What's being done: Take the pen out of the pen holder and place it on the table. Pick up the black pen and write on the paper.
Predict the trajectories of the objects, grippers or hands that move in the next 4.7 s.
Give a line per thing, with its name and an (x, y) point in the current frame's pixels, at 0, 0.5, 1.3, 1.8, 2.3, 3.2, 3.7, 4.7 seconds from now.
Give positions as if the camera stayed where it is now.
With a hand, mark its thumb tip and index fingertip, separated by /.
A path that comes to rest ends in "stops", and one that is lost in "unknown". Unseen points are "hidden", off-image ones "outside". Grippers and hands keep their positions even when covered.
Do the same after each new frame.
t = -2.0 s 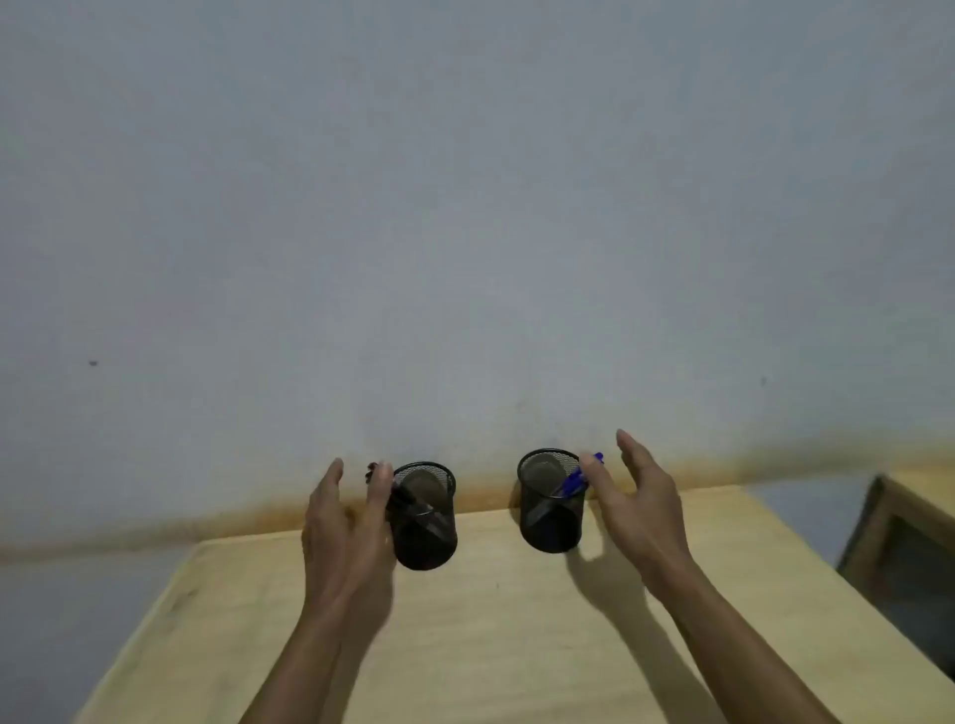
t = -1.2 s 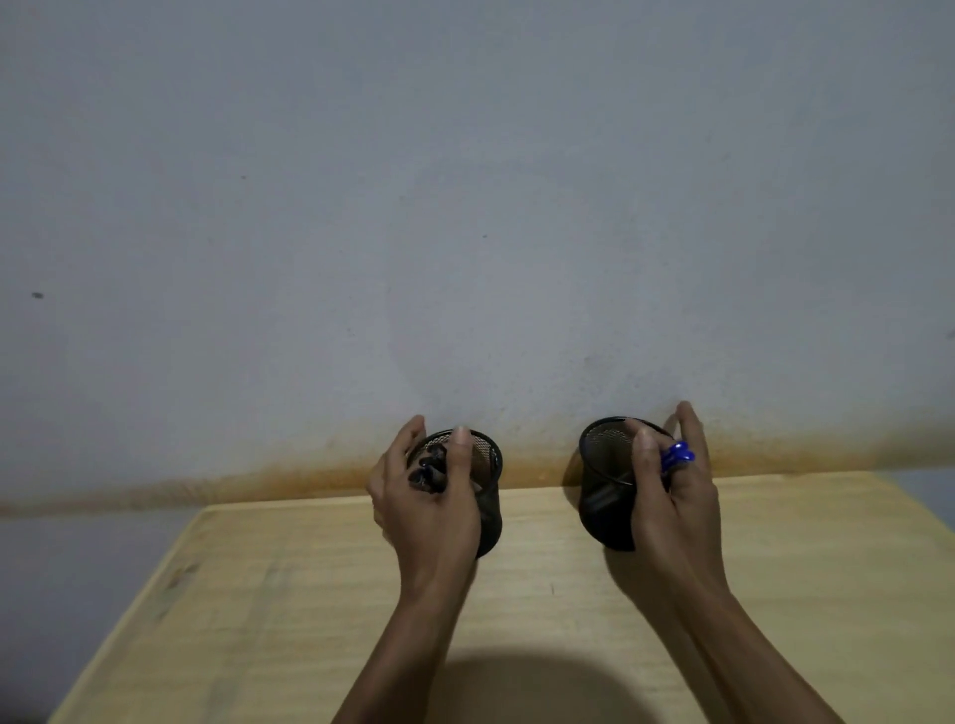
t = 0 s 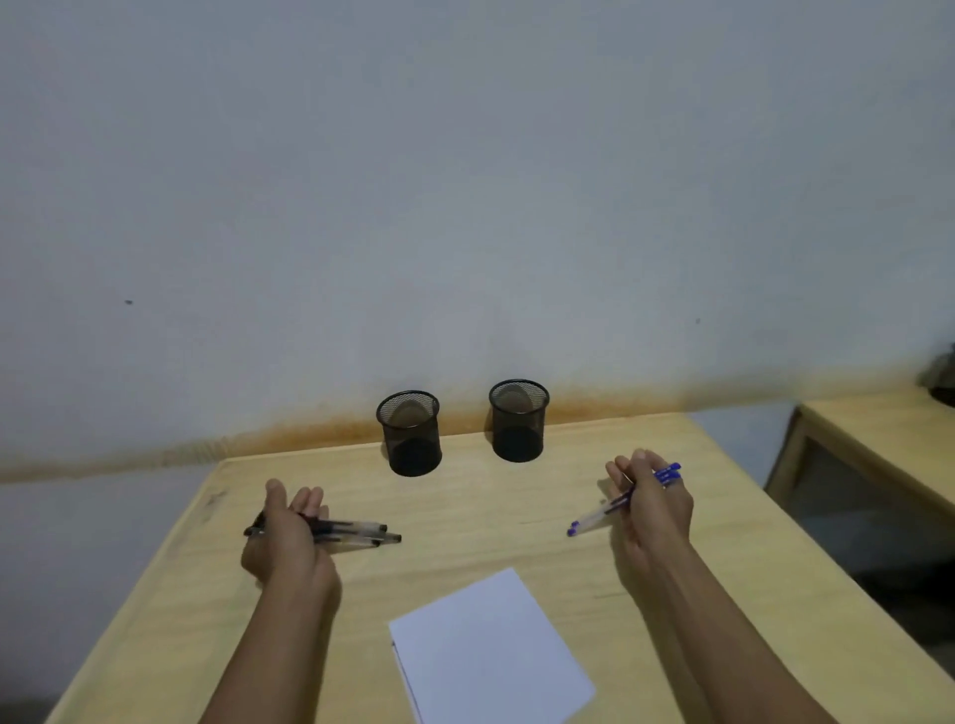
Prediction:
black pen: (325, 525) (337, 531) (346, 525) (339, 525) (328, 526) (468, 540) (489, 526) (487, 575)
black pen: (321, 539) (336, 554) (348, 572) (313, 578) stops
black pen: (336, 534) (351, 540) (359, 555) (329, 563) stops
black pen: (324, 530) (332, 537) (342, 535) (331, 539) stops
pair of blue pens: (624, 500) (618, 509) (588, 506) (607, 505) stops
left hand: (277, 480)/(294, 491) (270, 507)/(283, 515) (291, 509)/(304, 525) (314, 585)/(267, 560) (308, 581)/(255, 563) (417, 585)/(425, 568) (424, 568)/(437, 571) (410, 654)/(412, 619)
right hand: (631, 455)/(638, 452) (654, 474)/(658, 475) (618, 485)/(635, 474) (427, 539)/(426, 519) (352, 520)/(356, 518) (481, 525)/(493, 504) (475, 529)/(471, 524) (482, 555)/(476, 570)

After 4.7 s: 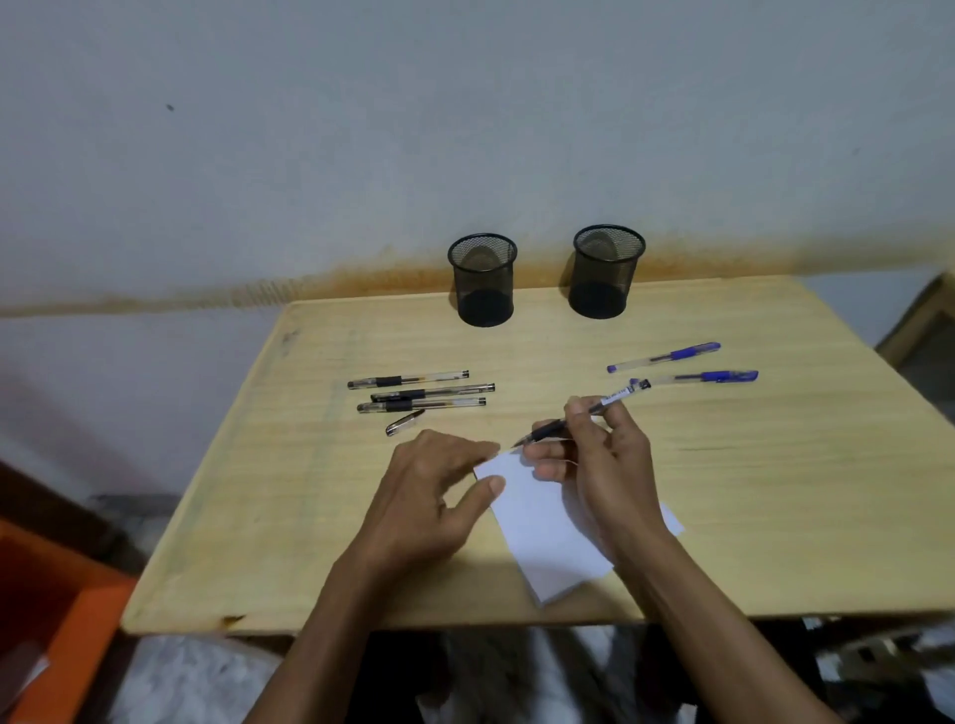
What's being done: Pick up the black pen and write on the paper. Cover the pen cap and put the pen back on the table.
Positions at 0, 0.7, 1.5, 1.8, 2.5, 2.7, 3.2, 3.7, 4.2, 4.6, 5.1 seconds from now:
black pen: (582, 415) (575, 457) (567, 466) (567, 465) (571, 464) (573, 463) (576, 461) (589, 445) (645, 436) (681, 431) (662, 428)
black pen cap: (404, 422) (404, 422) (404, 422) (404, 422) (404, 422) (404, 422) (404, 422) (404, 422) (404, 418) (462, 401) (550, 446)
left hand: (497, 480)/(497, 451) (495, 489)/(500, 467) (484, 486)/(493, 481) (482, 490)/(491, 480) (482, 492)/(495, 483) (482, 491)/(495, 483) (483, 490)/(496, 481) (484, 490)/(494, 478) (407, 423)/(398, 415) (447, 402)/(460, 414) (527, 451)/(543, 448)
right hand: (574, 397)/(564, 412) (516, 484)/(527, 470) (513, 495)/(533, 493) (511, 489)/(532, 488) (513, 487)/(536, 484) (514, 486)/(538, 483) (515, 485)/(540, 484) (530, 471)/(549, 468) (557, 439)/(573, 434) (604, 429)/(621, 415) (619, 433)/(612, 426)

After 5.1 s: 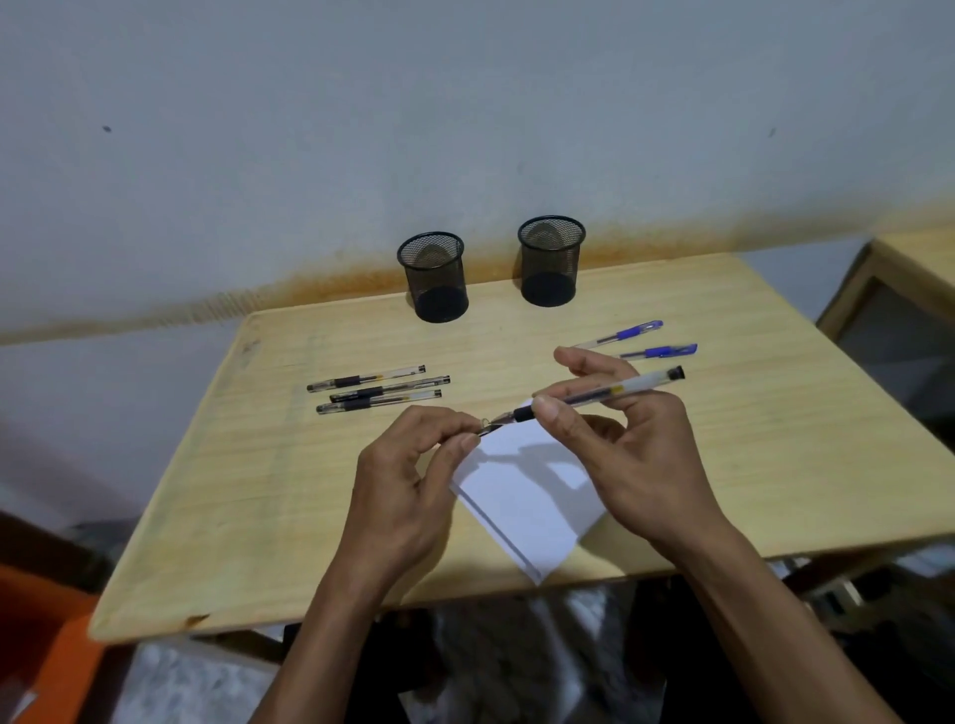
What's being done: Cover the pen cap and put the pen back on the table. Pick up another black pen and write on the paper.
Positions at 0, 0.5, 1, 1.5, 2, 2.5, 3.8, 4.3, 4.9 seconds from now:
black pen: (582, 399) (561, 403) (507, 407) (493, 349) (476, 347) hidden (488, 363) stops
black pen: (379, 402) (379, 402) (379, 402) (379, 402) (379, 402) (369, 401) (530, 359) (558, 349) (558, 381)
left hand: (466, 433)/(481, 429) (466, 423)/(479, 421) (435, 404)/(443, 415) (432, 449)/(396, 420) (427, 448)/(395, 415) (426, 447)/(395, 414) (468, 411)/(478, 402) (389, 427)/(389, 430) (380, 410)/(375, 403)
right hand: (541, 406)/(537, 401) (515, 413)/(508, 411) (513, 408)/(516, 394) (500, 357)/(502, 364) (469, 348)/(481, 347) (409, 385)/(419, 378) (501, 361)/(497, 370) (540, 341)/(535, 353) (542, 369)/(536, 384)

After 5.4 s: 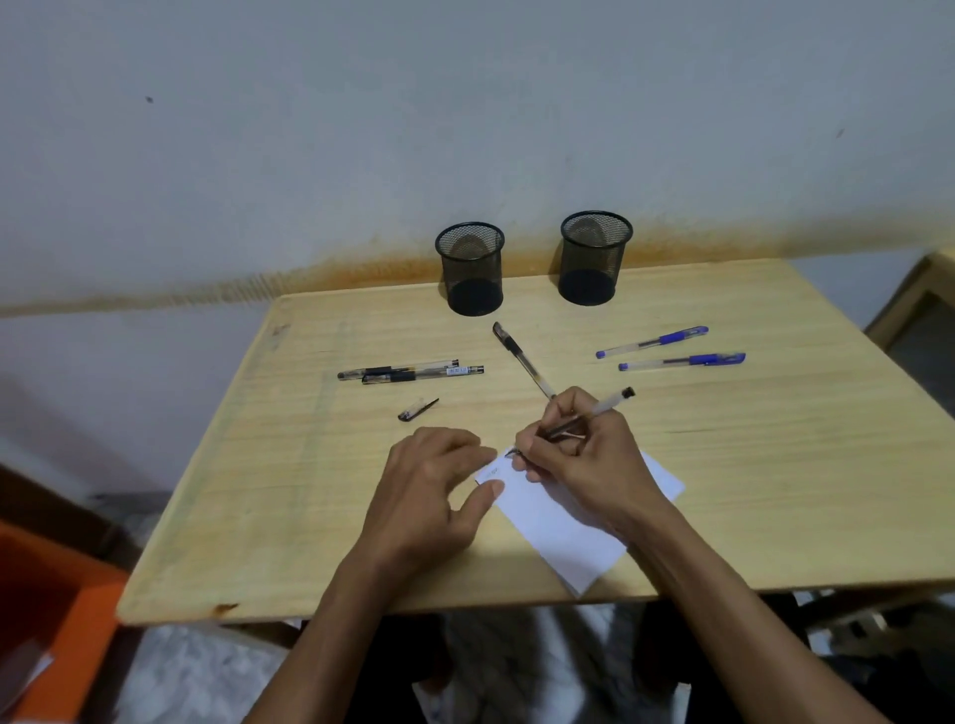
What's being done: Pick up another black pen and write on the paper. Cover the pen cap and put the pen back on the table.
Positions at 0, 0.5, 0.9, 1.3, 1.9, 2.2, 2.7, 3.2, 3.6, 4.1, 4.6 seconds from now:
black pen: (573, 421) (574, 434) (568, 438) (571, 438) (576, 435) (579, 435) (582, 434) (592, 423) (594, 421) (608, 412) (629, 396)
black pen cap: (418, 409) (418, 409) (418, 409) (418, 409) (418, 409) (418, 409) (418, 409) (418, 409) (419, 411) (453, 408) (521, 409)
left hand: (494, 484)/(493, 457) (491, 482)/(487, 461) (492, 486)/(487, 462) (494, 486)/(491, 460) (494, 486)/(491, 458) (493, 487)/(490, 458) (494, 486)/(490, 457) (495, 485)/(491, 455) (422, 418)/(409, 402) (438, 412)/(442, 413) (497, 418)/(505, 410)
right hand: (529, 438)/(546, 434) (518, 459)/(534, 455) (518, 465)/(537, 462) (518, 461)/(539, 460) (520, 458)/(541, 456) (520, 459)/(543, 456) (523, 458)/(546, 455) (532, 445)/(550, 448) (532, 435)/(550, 438) (540, 423)/(549, 409) (565, 395)/(571, 390)

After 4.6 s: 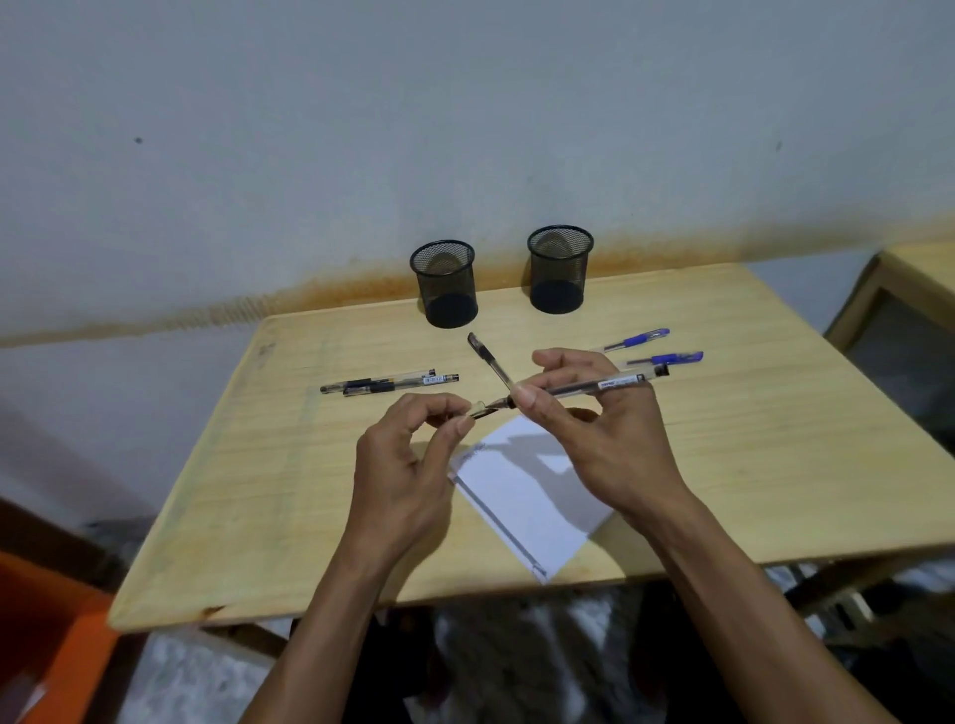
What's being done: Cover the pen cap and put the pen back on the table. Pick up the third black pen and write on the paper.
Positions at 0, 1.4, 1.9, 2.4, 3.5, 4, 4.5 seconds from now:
black pen: (575, 390) (526, 341) (509, 349) hidden (514, 357) stops
black pen: (401, 385) (401, 385) (401, 385) (397, 384) (503, 355) (616, 288) (561, 364)
left hand: (461, 417)/(467, 410) (423, 419)/(406, 423) (421, 425)/(401, 417) (420, 423)/(399, 413) (463, 394)/(464, 384) (392, 419)/(390, 427) (381, 409)/(378, 419)
right hand: (517, 392)/(521, 386) (538, 346)/(543, 357) (528, 358)/(536, 361) (436, 365)/(446, 354) (487, 363)/(483, 358) (586, 298)/(579, 304) (530, 374)/(525, 379)

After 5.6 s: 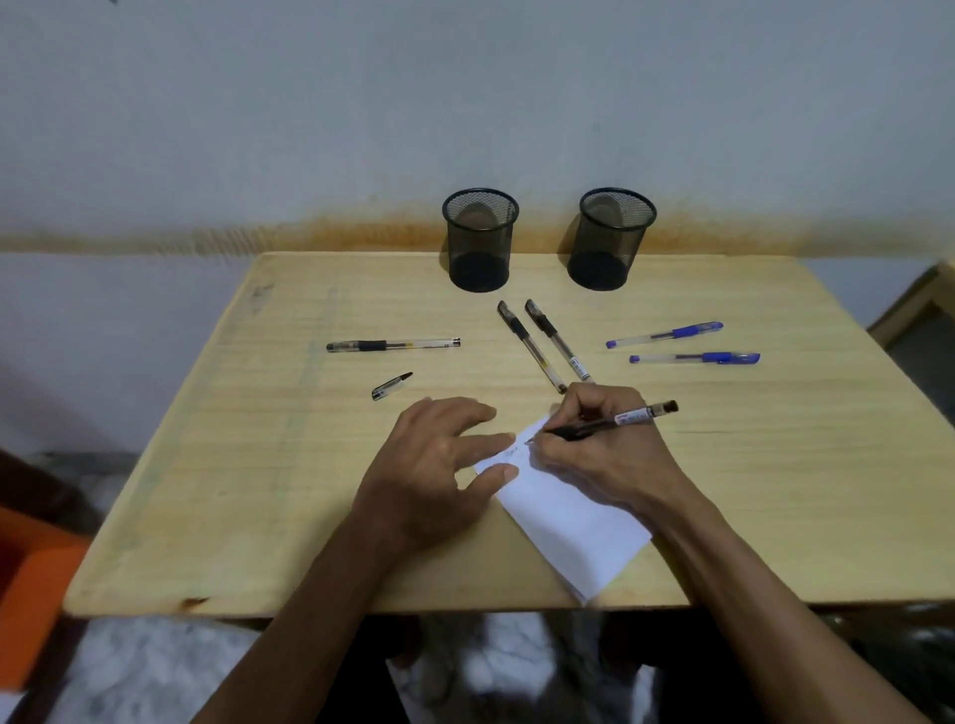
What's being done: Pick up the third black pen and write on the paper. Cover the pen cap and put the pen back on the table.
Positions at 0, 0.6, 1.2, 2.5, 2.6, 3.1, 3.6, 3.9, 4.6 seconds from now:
black pen: (604, 424) (607, 423) (606, 424) (645, 412) (643, 412) (644, 392) (636, 404) (628, 404) (609, 417)
black pen cap: (392, 385) (392, 385) (392, 385) (395, 384) (404, 388) (484, 388) (527, 423) (526, 429) hidden
left hand: (510, 467)/(504, 443) (506, 468)/(503, 446) (507, 466)/(504, 446) (396, 396)/(386, 386) (398, 396)/(392, 393) (461, 402)/(476, 384) (492, 429)/(512, 416) (508, 429)/(526, 419) (504, 420)/(513, 415)
right hand: (542, 442)/(555, 440) (541, 440)/(562, 440) (542, 441)/(565, 442) (567, 402)/(582, 414) (566, 402)/(583, 412) (577, 396)/(578, 380) (574, 408)/(579, 402) (561, 417)/(564, 410) (587, 429)/(595, 405)

